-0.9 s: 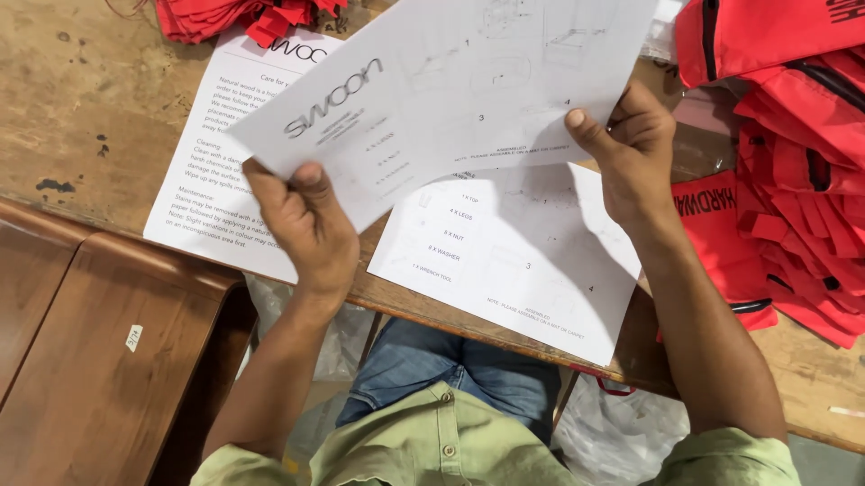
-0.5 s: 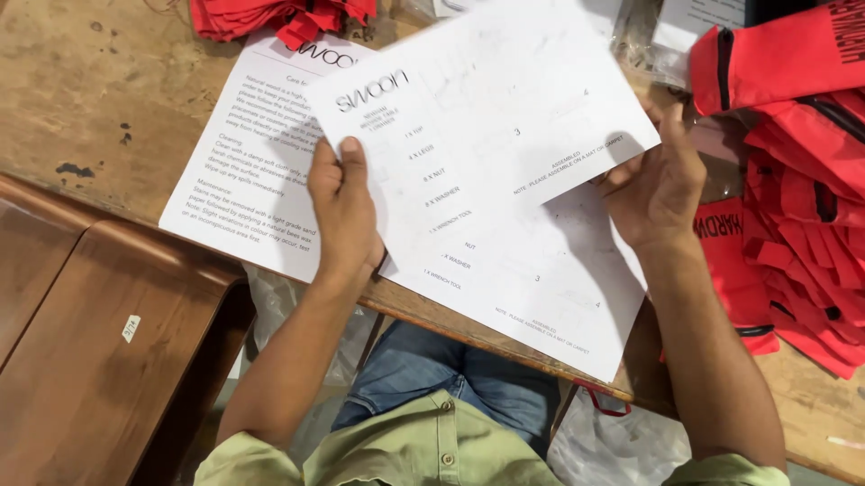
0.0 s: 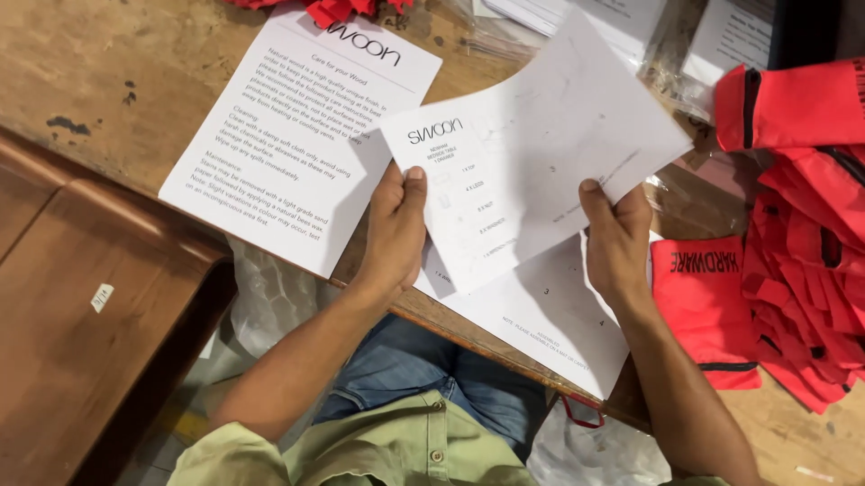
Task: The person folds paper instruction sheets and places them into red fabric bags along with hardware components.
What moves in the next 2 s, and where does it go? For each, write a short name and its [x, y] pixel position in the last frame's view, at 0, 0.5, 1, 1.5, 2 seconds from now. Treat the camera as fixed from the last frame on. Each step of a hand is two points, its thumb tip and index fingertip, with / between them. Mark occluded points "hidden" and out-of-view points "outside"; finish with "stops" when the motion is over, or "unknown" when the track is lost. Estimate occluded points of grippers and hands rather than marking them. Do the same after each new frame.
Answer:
white Swoon assembly instruction sheets: [527, 155] [465, 185] [460, 185] [482, 233] [489, 247]
left hand: [418, 171]/[437, 158] [411, 171]/[436, 180] [408, 168]/[439, 175] [442, 197]/[416, 138] [443, 232]/[458, 175]
right hand: [584, 188]/[580, 171] [550, 254]/[486, 214] [543, 252]/[477, 219] [510, 259]/[519, 184] [494, 231]/[527, 166]

